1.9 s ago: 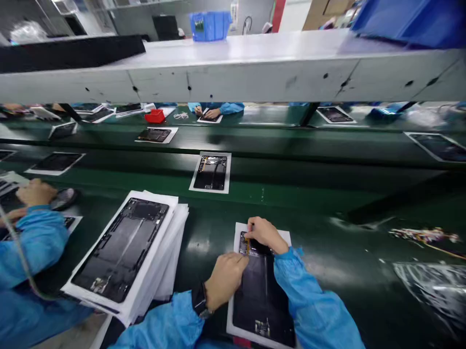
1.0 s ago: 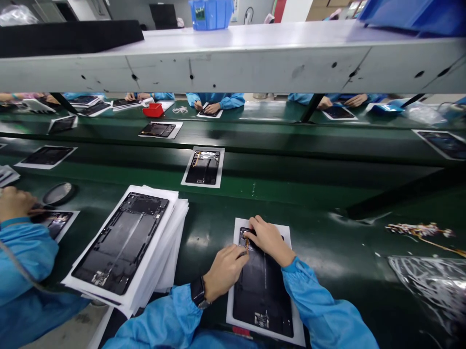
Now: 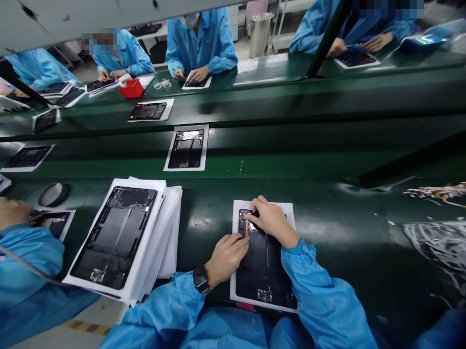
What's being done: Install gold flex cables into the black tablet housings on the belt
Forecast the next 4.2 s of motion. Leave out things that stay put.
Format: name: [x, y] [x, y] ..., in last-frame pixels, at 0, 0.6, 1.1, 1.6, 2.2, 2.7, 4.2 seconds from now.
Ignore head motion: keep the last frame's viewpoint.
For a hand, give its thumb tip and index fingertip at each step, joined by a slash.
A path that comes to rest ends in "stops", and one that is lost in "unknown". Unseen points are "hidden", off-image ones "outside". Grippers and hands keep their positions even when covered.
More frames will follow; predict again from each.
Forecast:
gold flex cable: [247, 228] [244, 228] [233, 231] [226, 232] [222, 232] [226, 234] [234, 236]
left hand: [245, 249]/[250, 246] [244, 258]/[251, 249] [237, 256]/[240, 233] [240, 260]/[240, 231] [240, 261]/[240, 232] [241, 263]/[240, 233] [253, 211]/[251, 209]
right hand: [248, 215]/[253, 212] [268, 243]/[267, 244] [247, 251]/[244, 254] [243, 250]/[241, 249] [244, 254]/[238, 251] [248, 252]/[239, 249] [250, 257]/[239, 250]

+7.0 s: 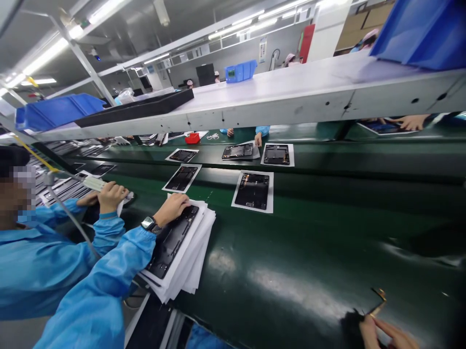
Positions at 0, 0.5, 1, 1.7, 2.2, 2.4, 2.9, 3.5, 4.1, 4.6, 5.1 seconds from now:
black tablet housing on white sheet: [172, 239] [241, 258] [297, 317] [296, 313] stops
gold flex cable: hidden [375, 309] [324, 285] [275, 262] [274, 266] [275, 268] [275, 268] [277, 270] [277, 264] [275, 270] [273, 269]
left hand: [189, 203]/[188, 205] [273, 215]/[267, 218] [317, 269]/[314, 257] [272, 276]/[273, 282] [273, 286]/[281, 285] [272, 288]/[280, 284] [273, 289]/[281, 287] [275, 292]/[281, 290] [274, 302]/[281, 291] [264, 294]/[273, 283] [267, 305]/[270, 276]

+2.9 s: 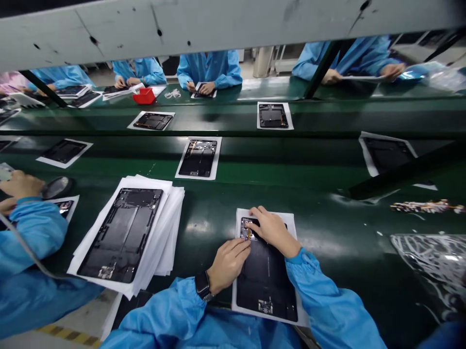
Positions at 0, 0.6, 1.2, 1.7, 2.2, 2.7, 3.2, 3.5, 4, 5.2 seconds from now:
black tablet housing on white sheet: [265, 269] [265, 269] [265, 269] [265, 269] [265, 269] [265, 269] [265, 269] [265, 269] [265, 269] [257, 199]
left hand: [246, 254]/[253, 250] [247, 256]/[253, 253] [247, 264]/[253, 253] [238, 261]/[246, 250] [241, 268]/[243, 244] [240, 268]/[243, 246] [241, 269]/[240, 254] [241, 271]/[239, 257] [242, 269]/[246, 260] [251, 167]/[249, 165]
right hand: [249, 222]/[251, 216] [249, 223]/[252, 215] [267, 234]/[261, 234] [254, 260]/[248, 257] [249, 258]/[244, 254] [240, 257]/[240, 261] [242, 256]/[243, 262] [242, 255]/[241, 258] [273, 263]/[271, 260] [313, 256]/[310, 251]

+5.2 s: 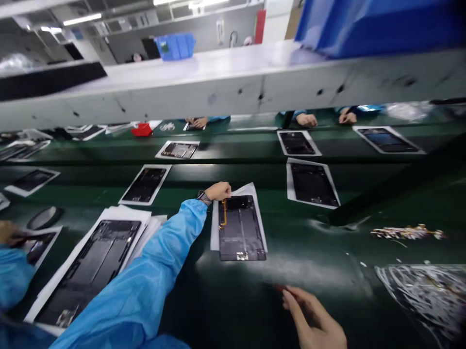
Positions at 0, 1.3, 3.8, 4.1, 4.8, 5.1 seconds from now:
black tablet housing on white sheet: [240, 228] [232, 242] [179, 186] stops
black tablet housing on white sheet: [313, 183] [313, 183] [268, 200] [252, 243] [249, 280] [249, 280]
gold flex cable: [224, 213] [219, 226] [170, 181] stops
gold flex cable: hidden hidden [291, 296] outside [237, 287] [230, 256]
left hand: [233, 195]/[231, 193] [232, 211]/[227, 207] [260, 221]/[258, 222] [244, 285]/[242, 290] [236, 311]/[229, 268] [219, 280]/[226, 273]
right hand: [284, 297]/[285, 289] [225, 243]/[216, 240] [346, 258]/[332, 242] [353, 322]/[344, 303] [240, 276]/[241, 270] [231, 245]/[232, 247]

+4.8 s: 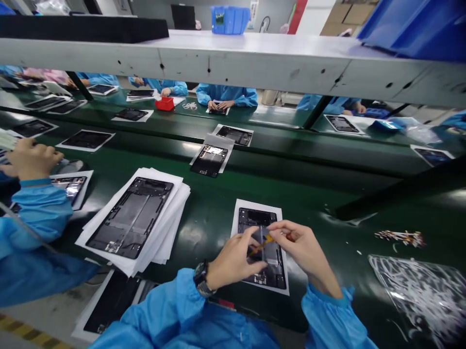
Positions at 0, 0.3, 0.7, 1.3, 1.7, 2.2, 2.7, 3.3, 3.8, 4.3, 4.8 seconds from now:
gold flex cable: [263, 242] [250, 224] [243, 219] stops
left hand: [259, 260]/[257, 228] [240, 240]/[246, 236] [241, 233]/[247, 227] [245, 234]/[249, 232] [246, 236]/[250, 233] [243, 238]/[249, 235] [245, 240]/[249, 236] [243, 233]/[249, 228] [240, 243]/[249, 235] [236, 244]/[249, 241] [240, 244]/[249, 237]
right hand: [270, 232]/[267, 231] [252, 215]/[251, 218] [243, 210]/[242, 210] [244, 213]/[247, 211] [244, 212]/[247, 208] [244, 213]/[249, 207] [244, 212]/[249, 206] [262, 220]/[261, 223] [264, 232]/[264, 236] [263, 237]/[262, 235] [260, 237]/[257, 234]

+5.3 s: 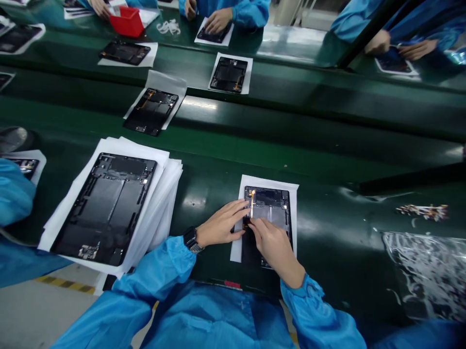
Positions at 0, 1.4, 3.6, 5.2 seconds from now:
black tablet housing on white sheet: [105, 207] [105, 207] [117, 217] [115, 209]
gold flex cable: [251, 205] [226, 207] hidden hidden
left hand: [245, 231]/[255, 210] [246, 237]/[252, 209] [138, 160]/[135, 158] [132, 156]/[136, 156]
right hand: [255, 227]/[249, 226] [256, 227]/[250, 224] [308, 232]/[305, 221] [304, 225]/[308, 222]

